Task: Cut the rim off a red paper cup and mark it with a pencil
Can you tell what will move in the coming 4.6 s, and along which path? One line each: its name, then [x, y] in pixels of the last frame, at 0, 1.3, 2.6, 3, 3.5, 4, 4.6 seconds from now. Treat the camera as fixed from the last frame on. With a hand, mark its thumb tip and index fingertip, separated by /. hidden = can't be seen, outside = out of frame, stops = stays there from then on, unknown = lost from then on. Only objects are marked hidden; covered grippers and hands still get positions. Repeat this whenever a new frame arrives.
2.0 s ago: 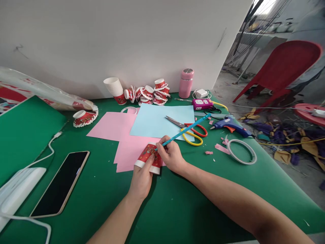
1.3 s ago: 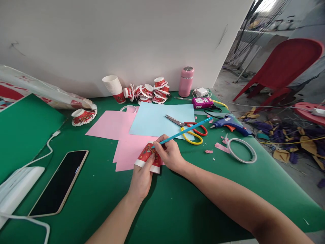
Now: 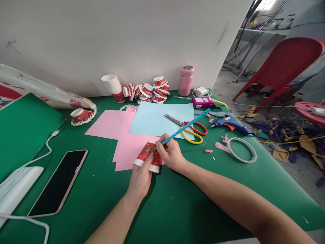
blue pencil: [182, 129] [186, 157] [184, 131] [183, 131] [189, 133] [192, 135] [187, 131]
left hand: [153, 150]/[152, 144] [148, 148]/[149, 144] [153, 150]/[152, 144] [155, 151]/[153, 143] [159, 156]/[157, 147] [159, 159]/[156, 147] [152, 150]/[151, 143]
right hand: [157, 142]/[160, 148] [166, 131]/[162, 132] [157, 138]/[157, 146] [157, 138]/[160, 148] [163, 136]/[160, 144] [163, 139]/[160, 145] [161, 136]/[159, 144]

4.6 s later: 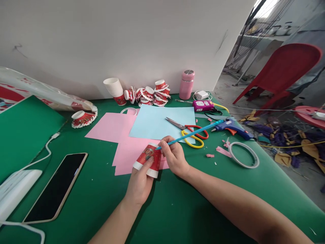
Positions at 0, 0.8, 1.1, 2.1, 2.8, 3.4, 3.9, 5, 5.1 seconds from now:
right hand: [162, 140]/[160, 148] [158, 145]/[160, 153] stops

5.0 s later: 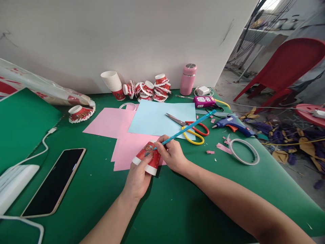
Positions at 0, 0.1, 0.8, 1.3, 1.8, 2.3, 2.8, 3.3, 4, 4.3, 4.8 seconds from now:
red paper cup: [147, 158] [147, 158] [148, 159] [149, 159] [149, 159] [150, 159] [140, 149] [141, 147] [142, 141] [143, 141] [143, 146]
blue pencil: [184, 130] [184, 130] [183, 129] [184, 129] [183, 128] [184, 130] [186, 160] [175, 166] [181, 151] [174, 144] [192, 141]
left hand: [153, 150]/[152, 144] [153, 150]/[152, 143] [154, 151]/[153, 144] [155, 152]/[156, 144] [155, 152]/[155, 142] [156, 153]/[155, 144] [147, 148]/[144, 141] [138, 146]/[146, 137] [144, 143]/[145, 133] [133, 139]/[143, 132] [133, 143]/[139, 134]
right hand: [156, 142]/[158, 149] [156, 142]/[158, 149] [156, 142]/[158, 149] [156, 142]/[158, 150] [156, 142]/[157, 149] [155, 142]/[158, 150] [167, 131]/[164, 130] [152, 144]/[154, 134] [156, 128]/[155, 127] [150, 124]/[152, 125] [170, 119]/[164, 119]

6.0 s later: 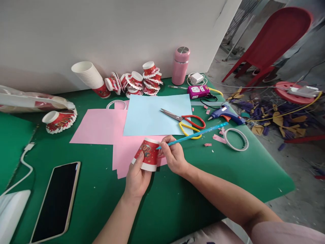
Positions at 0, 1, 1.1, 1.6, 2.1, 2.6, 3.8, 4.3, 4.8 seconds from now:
left hand: [142, 149]/[147, 144] [143, 150]/[147, 145] [143, 150]/[147, 145] [144, 150]/[147, 145] [146, 150]/[149, 145] [146, 150]/[149, 145] [150, 151]/[150, 146] stops
right hand: [162, 142]/[161, 147] [158, 145]/[160, 149] [158, 145]/[159, 149] stops

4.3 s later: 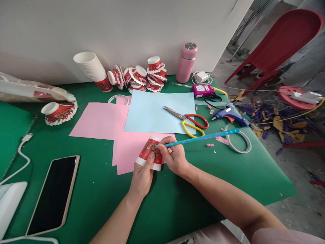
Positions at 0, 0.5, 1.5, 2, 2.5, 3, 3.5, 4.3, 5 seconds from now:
blue pencil: [197, 139] [196, 139] [196, 137] [197, 137] [197, 137] [198, 135] [195, 133] [186, 160] [185, 159]
left hand: [154, 150]/[154, 144] [154, 151]/[154, 143] [154, 153]/[154, 143] [157, 156]/[155, 144] [157, 156]/[155, 144] [157, 156]/[156, 144] [155, 154]/[155, 145] [141, 148]/[149, 139] [140, 148]/[150, 139]
right hand: [159, 143]/[160, 148] [159, 143]/[160, 148] [159, 143]/[160, 148] [158, 143]/[159, 148] [159, 143]/[160, 148] [160, 143]/[162, 148] [169, 133]/[168, 140] [164, 139]/[161, 132] [164, 138]/[162, 133]

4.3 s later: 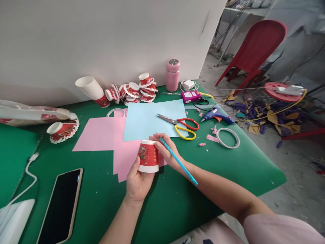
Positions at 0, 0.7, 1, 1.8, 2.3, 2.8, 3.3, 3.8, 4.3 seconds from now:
red paper cup: [148, 156] [147, 157] [147, 158] [142, 159] [142, 158] [146, 162] stops
blue pencil: [177, 159] [177, 159] [178, 159] [181, 157] [190, 140] [181, 133] [178, 132] [179, 134] [179, 135]
left hand: [138, 153]/[145, 145] [137, 153]/[145, 145] [145, 156]/[147, 145] [152, 163]/[147, 151] [137, 153]/[142, 148] [139, 153]/[146, 149] stops
right hand: [156, 142]/[155, 137] [156, 142]/[155, 138] [155, 144]/[154, 139] [162, 136]/[159, 132] [164, 136]/[156, 138] [155, 145]/[156, 154] [156, 146]/[157, 154] [154, 150]/[155, 155] [153, 151]/[154, 155]

